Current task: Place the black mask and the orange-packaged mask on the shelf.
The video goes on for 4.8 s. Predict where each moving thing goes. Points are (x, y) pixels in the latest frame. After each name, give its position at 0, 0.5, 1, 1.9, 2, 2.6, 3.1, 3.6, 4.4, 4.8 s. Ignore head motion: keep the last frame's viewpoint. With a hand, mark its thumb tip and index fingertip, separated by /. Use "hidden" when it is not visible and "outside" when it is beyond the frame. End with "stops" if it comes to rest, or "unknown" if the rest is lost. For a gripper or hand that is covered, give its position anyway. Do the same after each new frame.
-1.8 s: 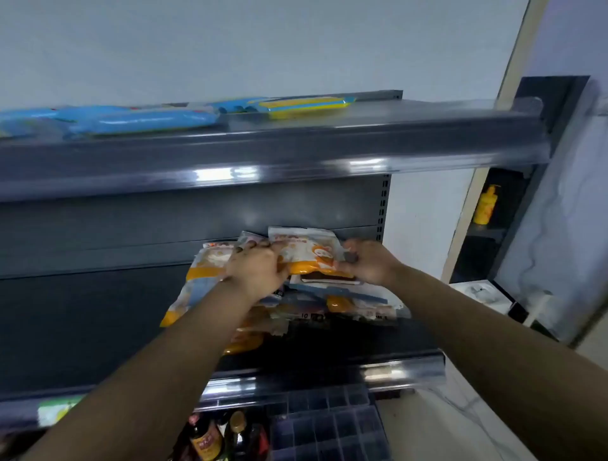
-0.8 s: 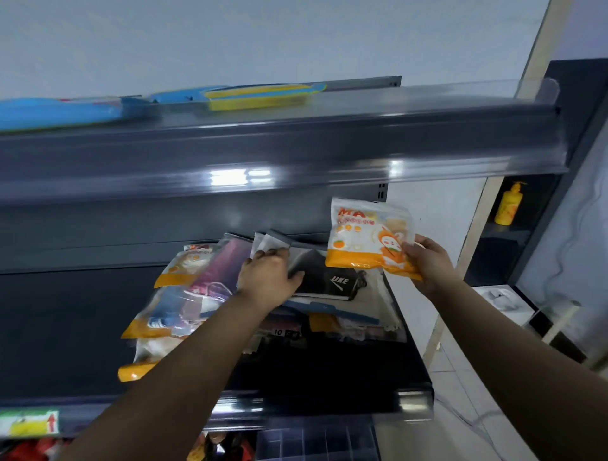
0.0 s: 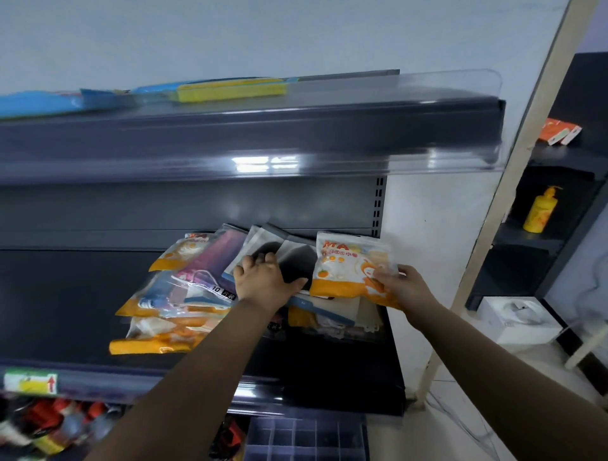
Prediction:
orange and white mask packet: (354, 269) (350, 265) (321, 245) (268, 259) (255, 251) (200, 234) (228, 233) (306, 229) (355, 254) (231, 248)
black mask in clear packet: (288, 266) (286, 260) (227, 246) (139, 267) (119, 268) (87, 262) (117, 265) (126, 263) (172, 264) (92, 286)
left hand: (303, 276)/(271, 256) (286, 272)/(255, 244) (213, 264)/(185, 245) (104, 291)/(65, 274) (82, 294)/(38, 280) (46, 283)/(14, 272) (79, 283)/(53, 271) (90, 279)/(63, 267) (139, 281)/(111, 268) (44, 315)/(2, 300)
right hand: (371, 270)/(387, 268) (368, 268)/(382, 256) (343, 259)/(352, 241) (290, 267)/(298, 247) (277, 260)/(284, 240) (217, 235)/(226, 217) (248, 242)/(255, 226) (327, 241)/(332, 234) (379, 267)/(387, 259) (256, 259)/(266, 237)

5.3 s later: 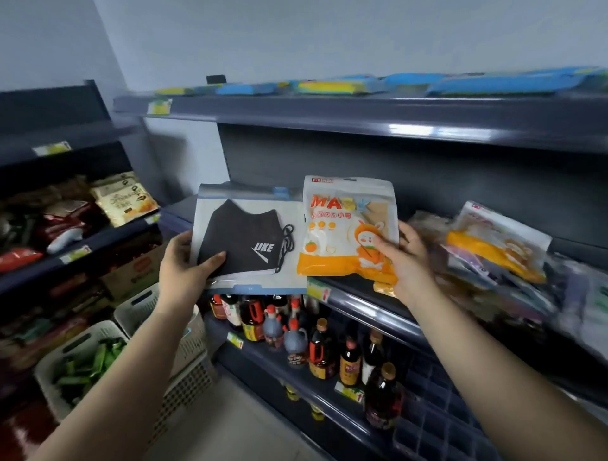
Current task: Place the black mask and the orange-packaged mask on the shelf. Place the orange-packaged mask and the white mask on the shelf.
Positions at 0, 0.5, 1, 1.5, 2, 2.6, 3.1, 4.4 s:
orange and white mask packet: (349, 228) (258, 225) (253, 208) (270, 211) (263, 221) (273, 215) (272, 210) (270, 207)
black mask in clear packet: (250, 239) (147, 233) (165, 197) (173, 182) (171, 186) (176, 177) (175, 175) hidden
left hand: (224, 254)/(201, 234) (134, 255)/(115, 236) (154, 216)/(143, 203) (178, 199)/(174, 190) (190, 201)/(186, 189) (215, 208)/(220, 196) (215, 202)/(221, 192) (380, 260)/(396, 233)
right hand: (368, 239)/(383, 221) (264, 229)/(280, 215) (254, 205)/(270, 196) (260, 205)/(281, 200) (241, 213)/(263, 205) (236, 213)/(258, 201) (238, 203)/(258, 195) (406, 296)/(434, 274)

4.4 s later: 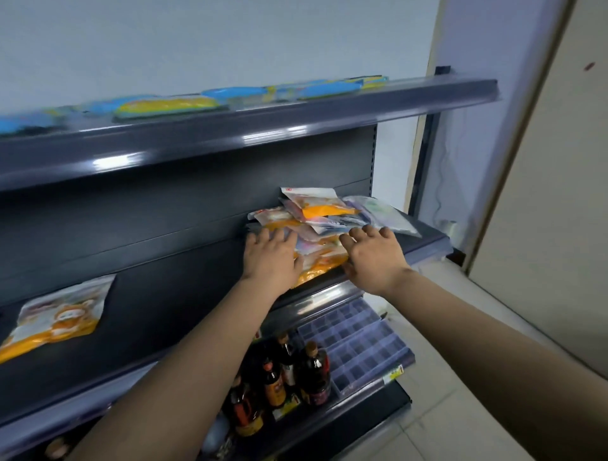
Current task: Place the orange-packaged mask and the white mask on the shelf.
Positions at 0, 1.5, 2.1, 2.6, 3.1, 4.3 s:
orange and white mask packet: (316, 202) (349, 199) (352, 199) (351, 199) (342, 210) (24, 409)
white mask packet with green label: (382, 215) (391, 211) (382, 217) (380, 209) (356, 214) (170, 316)
left hand: (304, 252)/(293, 226) (353, 209)/(329, 197) (348, 216)/(314, 201) (347, 218)/(316, 208) (336, 235)/(308, 228) outside
right hand: (342, 261)/(340, 236) (390, 223)/(393, 210) (397, 216)/(397, 201) (397, 212)/(400, 198) (380, 214)/(378, 198) (195, 319)/(206, 280)

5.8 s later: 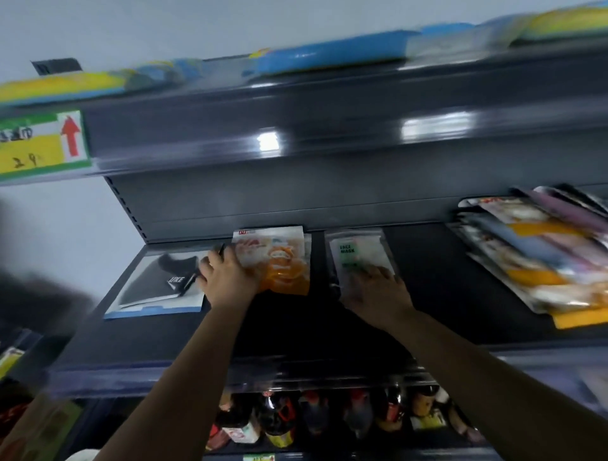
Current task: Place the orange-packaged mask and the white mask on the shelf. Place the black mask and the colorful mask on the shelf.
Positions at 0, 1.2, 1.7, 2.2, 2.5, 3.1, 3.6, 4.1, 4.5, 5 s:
pink, white and purple mask packet: outside outside outside outside outside outside outside outside outside (548, 304)
left hand: (262, 261)/(227, 245) outside outside outside outside/(606, 202) outside outside outside outside outside
right hand: (340, 295)/(350, 267) outside outside outside outside outside outside outside outside outside

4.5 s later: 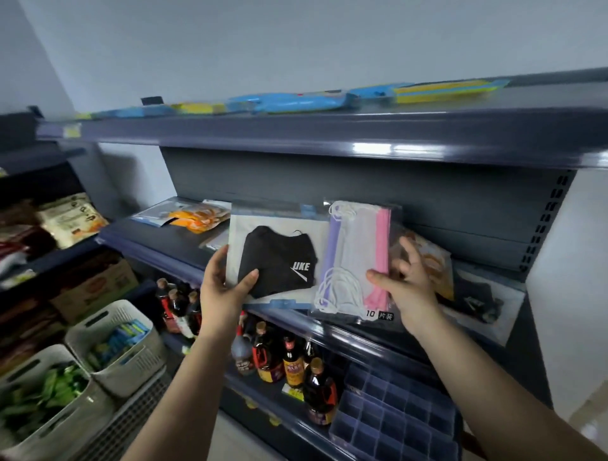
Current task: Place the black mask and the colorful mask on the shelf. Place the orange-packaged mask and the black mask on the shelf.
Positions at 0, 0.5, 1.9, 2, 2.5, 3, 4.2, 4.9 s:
black mask in clear packet: (277, 258) (155, 272) (179, 212) (177, 210) (147, 197) (129, 199) (124, 200) hidden
pink, white and purple mask packet: (356, 261) (255, 264) (275, 242) (274, 239) (270, 242) stops
left hand: (256, 272)/(234, 247) (131, 289)/(109, 266) (164, 221)/(151, 205) (164, 220)/(151, 203) (132, 206)/(127, 191) (118, 208)/(116, 195) (154, 206)/(161, 193) (229, 248)/(245, 224)
right hand: (365, 276)/(397, 239) (253, 275)/(291, 241) (244, 251)/(264, 241) (240, 239)/(256, 227) (170, 213)/(185, 200) (142, 217)/(165, 203) (161, 211)/(172, 198) (232, 261)/(254, 239)

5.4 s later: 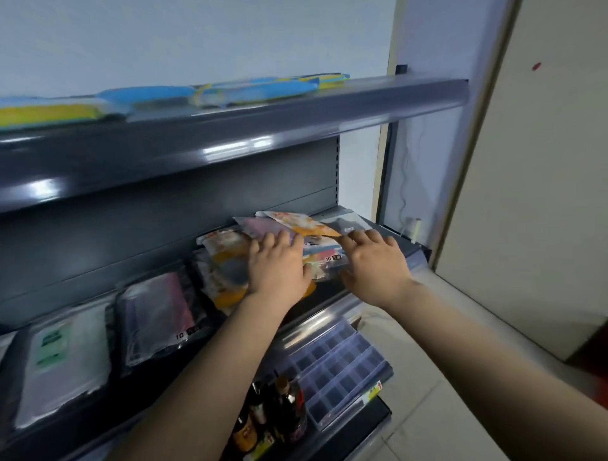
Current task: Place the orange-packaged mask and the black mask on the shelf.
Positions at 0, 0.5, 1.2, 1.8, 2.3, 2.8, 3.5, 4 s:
orange and white mask packet: (299, 223) (299, 223) (297, 230) (314, 232) (341, 226) (360, 218) (361, 209) (342, 210)
black mask in clear packet: (350, 225) (350, 225) (345, 228) (359, 222) (379, 206) (393, 199) (397, 195) (385, 193)
left hand: (311, 258)/(300, 229) (335, 226)/(324, 208) (321, 228)/(289, 212) (335, 231)/(305, 225) (359, 235)/(334, 220) (373, 226)/(353, 211) (378, 212)/(347, 204) (362, 216)/(336, 207)
right hand: (337, 267)/(338, 236) (354, 227)/(352, 210) (354, 237)/(353, 223) (371, 226)/(369, 204) (390, 210)/(385, 195) (400, 211)/(401, 193) (404, 209)/(401, 192) (397, 205)/(393, 187)

